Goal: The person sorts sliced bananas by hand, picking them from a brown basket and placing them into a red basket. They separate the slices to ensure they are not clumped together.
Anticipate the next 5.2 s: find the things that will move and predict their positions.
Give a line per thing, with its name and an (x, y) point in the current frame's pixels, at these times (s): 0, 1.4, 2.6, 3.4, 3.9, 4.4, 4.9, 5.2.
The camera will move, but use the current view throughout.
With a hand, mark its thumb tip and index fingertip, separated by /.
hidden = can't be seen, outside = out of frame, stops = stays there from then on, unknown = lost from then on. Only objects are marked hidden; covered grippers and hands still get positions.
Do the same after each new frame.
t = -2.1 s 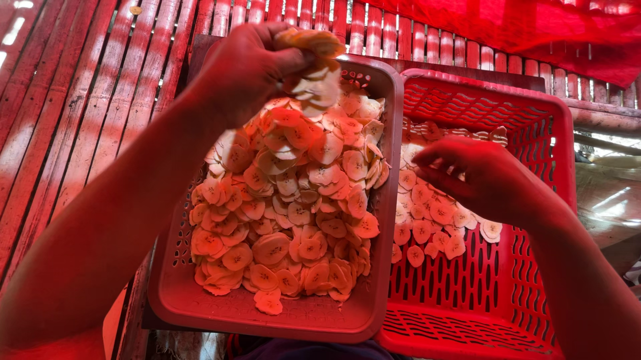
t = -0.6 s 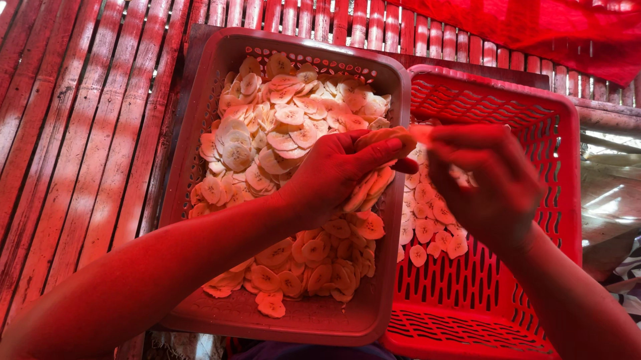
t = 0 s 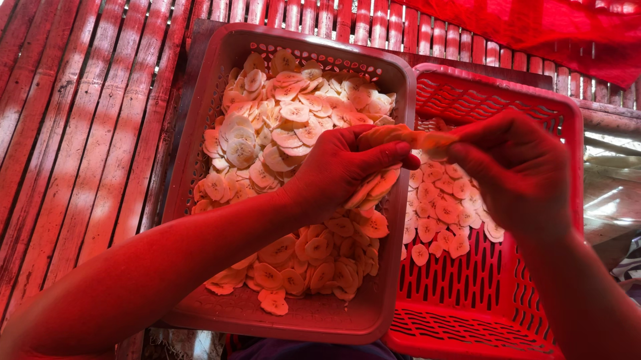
handful of banana slices: (381, 162) (383, 175) (387, 187) (381, 185) (380, 176) (377, 171) (381, 177) (379, 180)
banana slice: hidden hidden hidden hidden (414, 153) (461, 137) hidden hidden
left hand: (399, 147)/(412, 152) (394, 144)/(412, 158) (401, 162)/(414, 177) (403, 177)/(411, 173) (404, 172)/(413, 159) (394, 161)/(404, 155) (400, 168)/(409, 159) (401, 173)/(412, 167)
right hand: (460, 152)/(462, 140) (448, 165)/(442, 148) (463, 161)/(462, 143) (435, 209)/(429, 171) (427, 178)/(424, 158) (478, 145)/(482, 135) (430, 202)/(435, 201) (462, 183)/(456, 154)

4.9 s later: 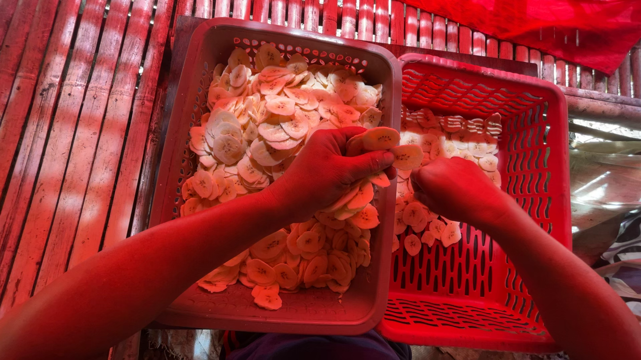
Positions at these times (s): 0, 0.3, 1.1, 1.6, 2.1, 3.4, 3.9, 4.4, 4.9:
handful of banana slices: (369, 168) (367, 171) (361, 198) (360, 204) (359, 198) (352, 183) (357, 199) (354, 196) (356, 205)
banana slice: hidden hidden (406, 165) (420, 174) hidden hidden hidden hidden hidden
left hand: (386, 158)/(396, 149) (388, 162)/(399, 157) (388, 157)/(398, 177) (392, 158)/(401, 180) (380, 144)/(394, 176) (361, 139)/(378, 152) (390, 160)/(401, 161) (381, 147)/(392, 168) (385, 156)/(393, 164)
right hand: (420, 192)/(425, 192) (448, 170)/(442, 142) (439, 203)/(433, 205) (442, 180)/(432, 170) (478, 208)/(472, 207) (414, 226)/(420, 228) (427, 177)/(417, 154) (404, 167)/(405, 142) (434, 169)/(431, 155)

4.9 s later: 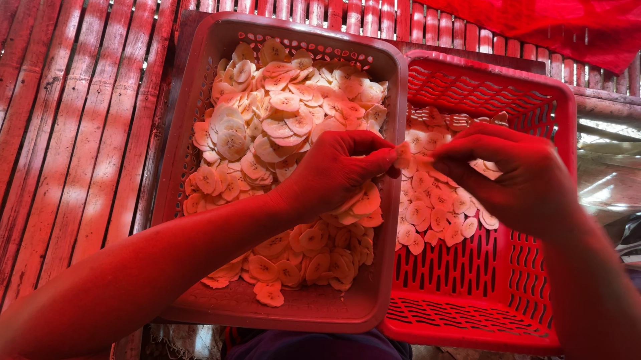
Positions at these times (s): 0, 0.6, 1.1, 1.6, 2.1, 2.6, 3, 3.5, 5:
handful of banana slices: (361, 202) (365, 205) (367, 203) (359, 185) (353, 190) (359, 195) (357, 196) (363, 195) (362, 200)
left hand: (392, 153)/(399, 162) (398, 164)/(403, 172) (391, 141)/(403, 176) (370, 117)/(394, 160) (373, 127)/(389, 167) (393, 149)/(407, 142) (397, 152)/(406, 155) (396, 152)/(403, 158) (392, 160)/(405, 162)
right hand: (441, 167)/(438, 153) (439, 211)/(427, 203) (470, 197)/(459, 188) (492, 183)/(485, 179) (407, 179)/(404, 158) (424, 153)/(422, 134) (416, 158)/(416, 145) (496, 129)/(494, 123) (439, 120)/(447, 117)

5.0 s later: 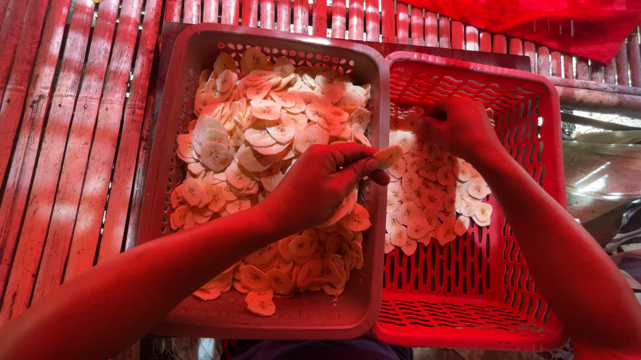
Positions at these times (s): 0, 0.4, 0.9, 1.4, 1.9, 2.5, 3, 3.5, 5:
handful of banana slices: (345, 205) (341, 205) (335, 196) (333, 188) (360, 166) (363, 142) (364, 147) (379, 157) (387, 157)
left hand: (371, 164)/(385, 165) (375, 160)/(379, 166) (354, 126)/(373, 173) (338, 117)/(363, 164) (349, 120)/(391, 164) (364, 140)/(382, 149) (363, 145)/(373, 143) (369, 152)/(392, 158) (370, 150)/(392, 157)
right hand: (423, 120)/(431, 116) (429, 137)/(417, 125) (455, 119)/(458, 112) (409, 150)/(411, 121) (384, 167)/(382, 152) (423, 170)/(408, 146) (401, 218)/(401, 224) (425, 177)/(414, 159) (452, 183)/(452, 173)

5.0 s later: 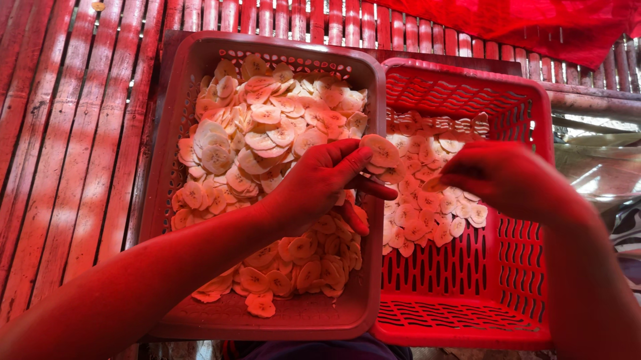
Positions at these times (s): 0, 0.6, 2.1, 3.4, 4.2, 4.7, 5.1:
handful of banana slices: (383, 158) (391, 167) (383, 166) (397, 185) hidden hidden hidden
banana slice: hidden hidden hidden hidden (348, 193) (358, 189) (422, 196)
left hand: (367, 151)/(388, 158) (369, 156)/(386, 176) (369, 171)/(381, 166) (382, 182)/(381, 192) (343, 120)/(386, 150) (334, 124)/(392, 148) (336, 240)/(347, 237)
right hand: (446, 183)/(446, 174) (443, 180)/(423, 176) (442, 155)/(431, 145) (464, 178)/(456, 162) (403, 197)/(406, 191) (369, 208)/(360, 187) (435, 200)/(432, 188)

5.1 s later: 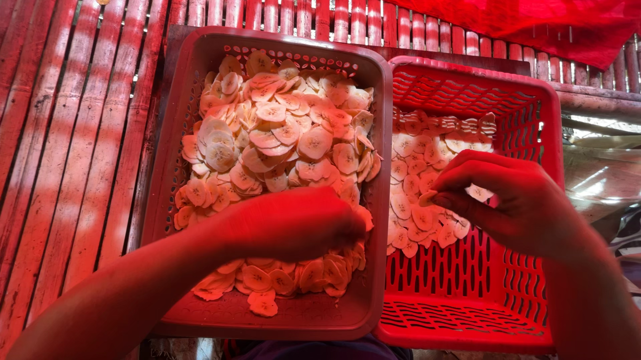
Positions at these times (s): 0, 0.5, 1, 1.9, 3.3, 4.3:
small stack of banana slices: hidden hidden hidden (386, 147) (393, 154) (391, 164)
left hand: (340, 241)/(351, 239) (336, 269)/(338, 264) (316, 162)/(317, 131) (386, 159)/(398, 128) (378, 147)/(397, 135) (368, 140)/(401, 148)
right hand: (442, 203)/(439, 191) (467, 206)/(464, 203) (429, 194)/(433, 178) (431, 139)/(410, 116) (496, 127)/(502, 114) (403, 183)/(388, 154)

